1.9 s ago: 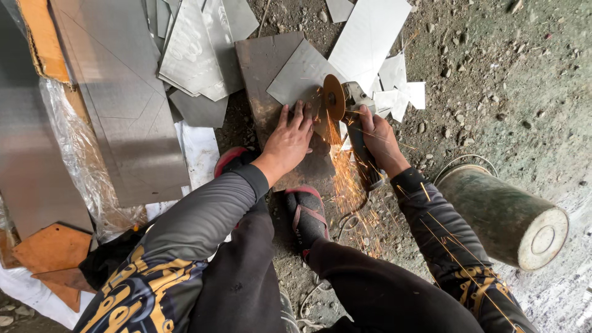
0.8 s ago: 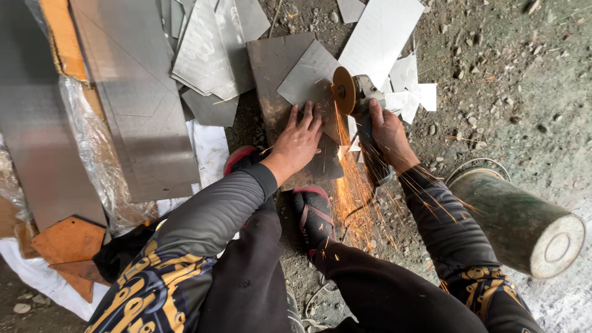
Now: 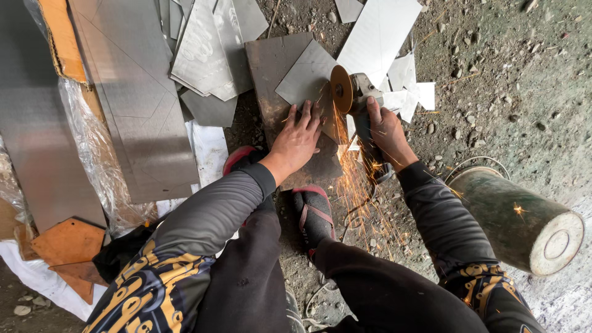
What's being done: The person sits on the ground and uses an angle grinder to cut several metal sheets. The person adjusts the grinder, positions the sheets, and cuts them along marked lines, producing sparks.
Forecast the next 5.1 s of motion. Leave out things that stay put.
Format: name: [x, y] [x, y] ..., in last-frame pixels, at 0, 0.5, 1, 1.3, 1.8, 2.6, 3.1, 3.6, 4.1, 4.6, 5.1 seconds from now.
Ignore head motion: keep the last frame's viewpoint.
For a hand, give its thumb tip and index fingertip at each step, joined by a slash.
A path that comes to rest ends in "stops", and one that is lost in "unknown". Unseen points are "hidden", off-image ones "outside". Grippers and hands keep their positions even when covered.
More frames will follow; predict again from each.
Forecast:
angle grinder with orange disc: [363, 117] [363, 115] [362, 115] [362, 116] [362, 112] [361, 107] [362, 112] [361, 109] stops
right hand: [372, 99]/[370, 120] [372, 96]/[372, 120] [371, 95]/[370, 118] [371, 97]/[368, 122] [370, 94]/[367, 114] [370, 87]/[370, 112] [368, 93]/[370, 117] [367, 90]/[370, 115] [367, 83]/[368, 110] [365, 91]/[370, 117] [366, 86]/[369, 112]

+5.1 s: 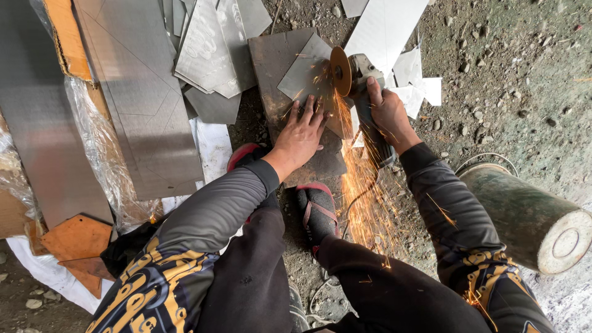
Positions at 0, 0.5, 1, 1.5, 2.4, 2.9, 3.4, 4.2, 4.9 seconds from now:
angle grinder with orange disc: [364, 101] [373, 111] [384, 148] [380, 153] [368, 146] [367, 146] [365, 147] [365, 136] [365, 136]
small grey marked metal sheet: [315, 78] [319, 82] [333, 95] [332, 121] [325, 126] stops
left hand: [321, 147]/[326, 111] [320, 151]/[328, 116] [327, 112]/[305, 66] [320, 147]/[319, 100] [318, 151]/[315, 115] [313, 138]/[314, 114] stops
right hand: [371, 81]/[374, 107] [388, 92]/[373, 112] [404, 132]/[385, 147] [396, 139]/[380, 149] [379, 130]/[371, 144] [376, 131]/[374, 147] [373, 131]/[374, 152] [374, 120]/[373, 140] [375, 119]/[373, 138]

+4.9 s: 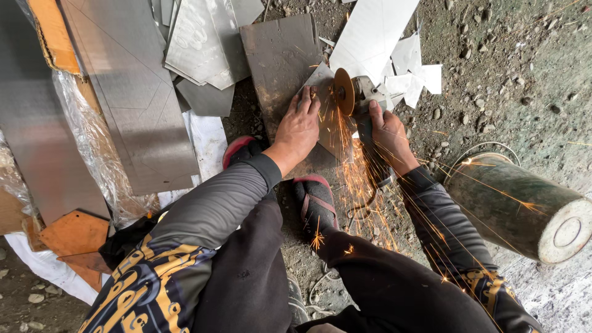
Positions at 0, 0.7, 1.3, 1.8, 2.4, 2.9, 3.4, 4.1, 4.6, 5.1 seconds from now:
angle grinder with orange disc: [365, 121] [365, 119] [364, 115] [363, 115] [367, 120] [386, 164] [382, 171] [379, 176] [370, 184] [369, 178]
small grey marked metal sheet: [325, 109] [324, 110] [325, 109] [325, 108] [322, 111] [321, 123] [315, 127] [307, 134] [310, 128] [311, 127]
left hand: [313, 123]/[312, 99] [311, 123]/[311, 99] [314, 131]/[312, 101] [312, 122]/[312, 96] [310, 123]/[310, 99] [307, 118]/[323, 110] [306, 122]/[336, 106] [306, 125]/[340, 113] [302, 146]/[298, 111] [298, 140]/[293, 132]
right hand: [375, 104]/[374, 124] [374, 101]/[376, 125] [373, 98]/[375, 125] [372, 96]/[374, 122] [379, 100]/[369, 119] [405, 151]/[387, 161] [402, 159]/[383, 167] [398, 165]/[380, 171] [379, 173]/[377, 177] [379, 167]/[377, 176]

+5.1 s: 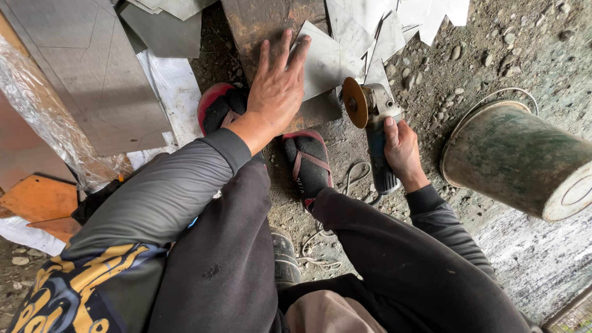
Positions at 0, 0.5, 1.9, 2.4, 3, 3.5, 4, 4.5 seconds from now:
angle grinder with orange disc: [376, 132] [377, 130] [378, 121] [379, 116] [378, 107] [377, 97] [376, 91] [376, 106]
right hand: [390, 119]/[385, 130] [392, 118]/[385, 126] [390, 108]/[388, 123] [391, 103]/[384, 117] [391, 92]/[385, 110] [391, 83]/[385, 100] [390, 77]/[381, 95] [390, 90]/[382, 109]

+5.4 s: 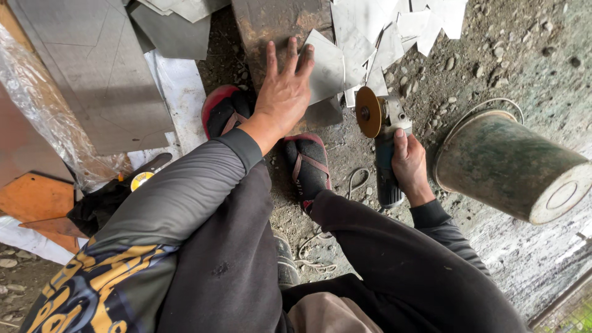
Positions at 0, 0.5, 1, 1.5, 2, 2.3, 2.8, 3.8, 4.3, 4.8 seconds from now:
angle grinder with orange disc: [385, 142] [381, 149] [381, 145] [379, 138] [377, 132] [377, 128] [377, 123] [377, 122] [376, 118] [375, 115]
right hand: [400, 131]/[392, 143] [397, 137]/[390, 149] [396, 133]/[388, 142] [395, 124]/[387, 137] [391, 119]/[386, 133] [392, 116]/[386, 128] [391, 110]/[388, 127] [390, 111]/[388, 124] [390, 106]/[386, 122] [389, 103]/[386, 120]

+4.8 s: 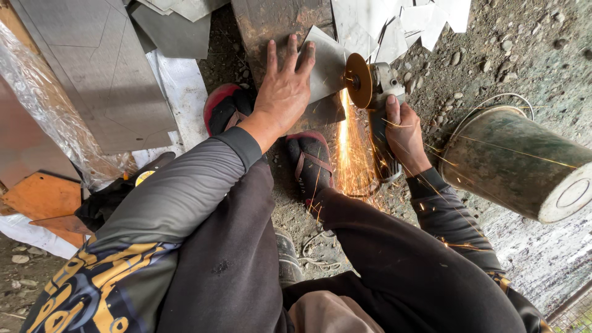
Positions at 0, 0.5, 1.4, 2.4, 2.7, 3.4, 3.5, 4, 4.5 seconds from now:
angle grinder with orange disc: [378, 111] [377, 109] [377, 106] [377, 101] [376, 101] [377, 96] [376, 97] [374, 97] [394, 139]
left hand: [299, 90]/[295, 83] [298, 89]/[296, 80] [297, 90]/[293, 82] [298, 89]/[297, 76] [299, 90]/[297, 78] [299, 89]/[297, 80] [299, 87]/[298, 75] [298, 86]/[299, 68] [303, 80]/[321, 52]
right hand: [393, 98]/[389, 115] [392, 96]/[389, 115] [391, 93]/[388, 118] [390, 88]/[388, 106] [391, 88]/[387, 106] [390, 82]/[386, 100] [390, 83]/[386, 101] [387, 82]/[386, 99] [420, 125]/[395, 132]

